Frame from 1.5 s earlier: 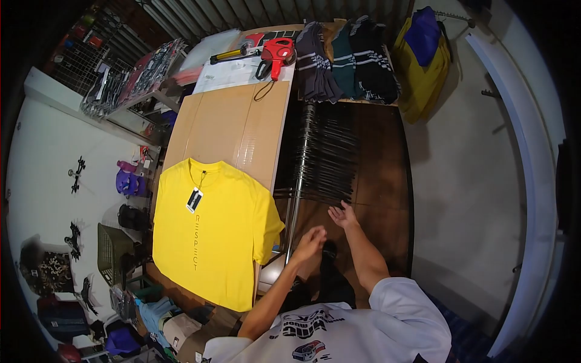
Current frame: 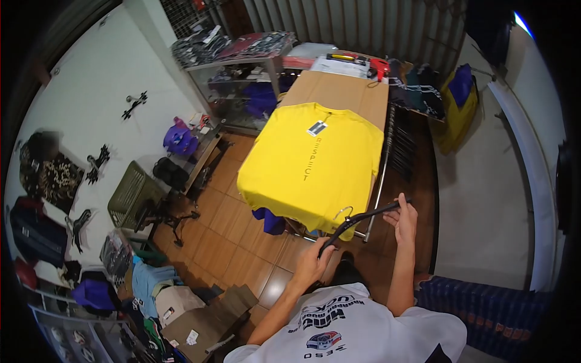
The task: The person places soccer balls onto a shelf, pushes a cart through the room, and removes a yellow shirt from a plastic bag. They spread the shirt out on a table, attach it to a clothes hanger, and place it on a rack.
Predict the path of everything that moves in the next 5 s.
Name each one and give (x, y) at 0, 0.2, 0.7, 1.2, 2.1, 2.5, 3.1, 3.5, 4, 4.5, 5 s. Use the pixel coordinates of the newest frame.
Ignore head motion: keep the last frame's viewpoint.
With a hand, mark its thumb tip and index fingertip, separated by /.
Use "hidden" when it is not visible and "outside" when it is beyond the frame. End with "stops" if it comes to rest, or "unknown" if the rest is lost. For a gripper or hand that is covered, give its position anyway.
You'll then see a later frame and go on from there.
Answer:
black clothes hanger: (352, 220) (327, 209) (326, 156) (355, 123) (345, 111) (326, 108) (315, 107) (314, 109) (314, 108) (335, 107) (335, 103)
left hand: (333, 248)/(330, 244) (307, 235)/(306, 230) (298, 169)/(297, 169) (304, 124)/(304, 130) (305, 100)/(306, 100) (307, 101)/(307, 98) (319, 113)/(314, 102) (318, 113)/(312, 104) (318, 113)/(312, 103) (335, 111)/(335, 102) (327, 106)/(325, 96)
right hand: (402, 194)/(396, 201) (371, 195)/(376, 209) (343, 164)/(346, 159) (366, 134)/(371, 132) (351, 121)/(356, 120) (335, 117)/(338, 114) (344, 116)/(352, 113) (356, 125)/(364, 121) (337, 132)/(343, 132) (336, 136)/(339, 135) (337, 135)/(339, 135)

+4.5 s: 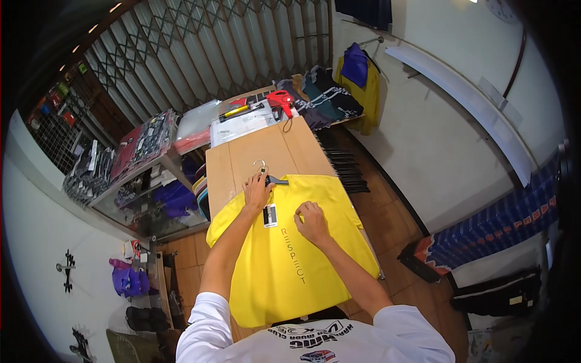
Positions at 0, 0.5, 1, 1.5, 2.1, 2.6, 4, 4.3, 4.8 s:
yellow T-shirt: (290, 250) (292, 249) (287, 252) (287, 256) (255, 293) outside (159, 280) (168, 254) (199, 227)
black clothes hanger: (270, 180) (267, 176) (265, 177) (260, 173) (241, 202) outside (159, 272) (168, 247) (209, 215)
left hand: (273, 185)/(266, 173) (261, 184)/(252, 174) (237, 202)/(232, 199) (234, 202)/(236, 201) (212, 238)/(221, 223) (184, 362)/(200, 362) (140, 262)/(142, 259) (148, 248)/(150, 246) (163, 226)/(167, 222)
right hand: (298, 216)/(300, 214) (299, 215)/(301, 214) (277, 251)/(287, 238) (264, 315)/(277, 307) (249, 362)/outside outside (162, 269)/(166, 269) (170, 245)/(173, 245) (205, 215)/(204, 218)

